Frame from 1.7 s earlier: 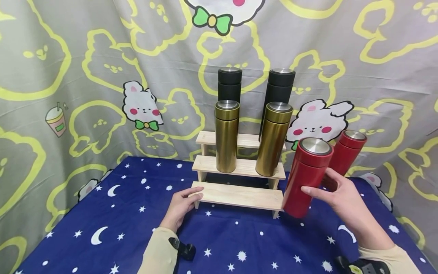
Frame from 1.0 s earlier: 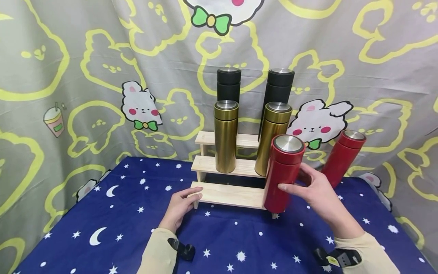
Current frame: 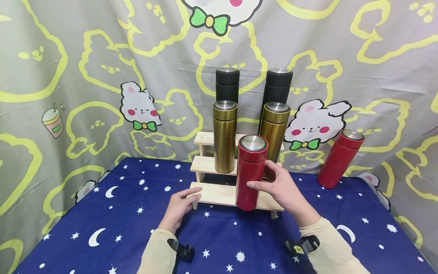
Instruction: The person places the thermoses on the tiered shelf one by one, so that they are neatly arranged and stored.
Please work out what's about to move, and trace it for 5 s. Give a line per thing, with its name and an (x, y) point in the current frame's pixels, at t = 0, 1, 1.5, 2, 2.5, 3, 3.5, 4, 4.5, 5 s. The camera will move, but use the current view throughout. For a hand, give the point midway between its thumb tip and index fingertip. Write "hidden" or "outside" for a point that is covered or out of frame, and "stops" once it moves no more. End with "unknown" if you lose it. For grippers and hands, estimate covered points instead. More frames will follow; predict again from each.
red thermos with silver top: (250, 173) (226, 169) (223, 170) stops
right hand: (251, 175) (226, 169) (223, 170) (221, 170) (221, 170) (223, 170) (232, 172) (245, 178) (265, 180) (292, 181)

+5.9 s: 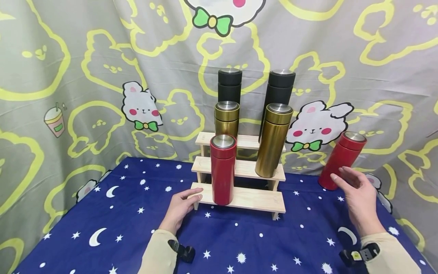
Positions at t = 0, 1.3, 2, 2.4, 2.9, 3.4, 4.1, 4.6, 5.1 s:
red thermos with silver top: (342, 161) (342, 161) (342, 161) (342, 160) (343, 162) (341, 162) (331, 166) (327, 171) (317, 173)
right hand: (340, 171) (352, 164) (348, 163) (347, 163) (347, 165) (344, 165) (335, 169) (331, 173) (320, 176)

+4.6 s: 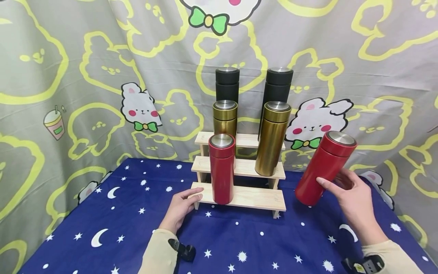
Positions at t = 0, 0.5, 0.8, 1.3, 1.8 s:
red thermos with silver top: (324, 168) (314, 171) (309, 172) (295, 174) (285, 173)
right hand: (330, 171) (320, 173) (315, 175) (301, 178) (289, 178)

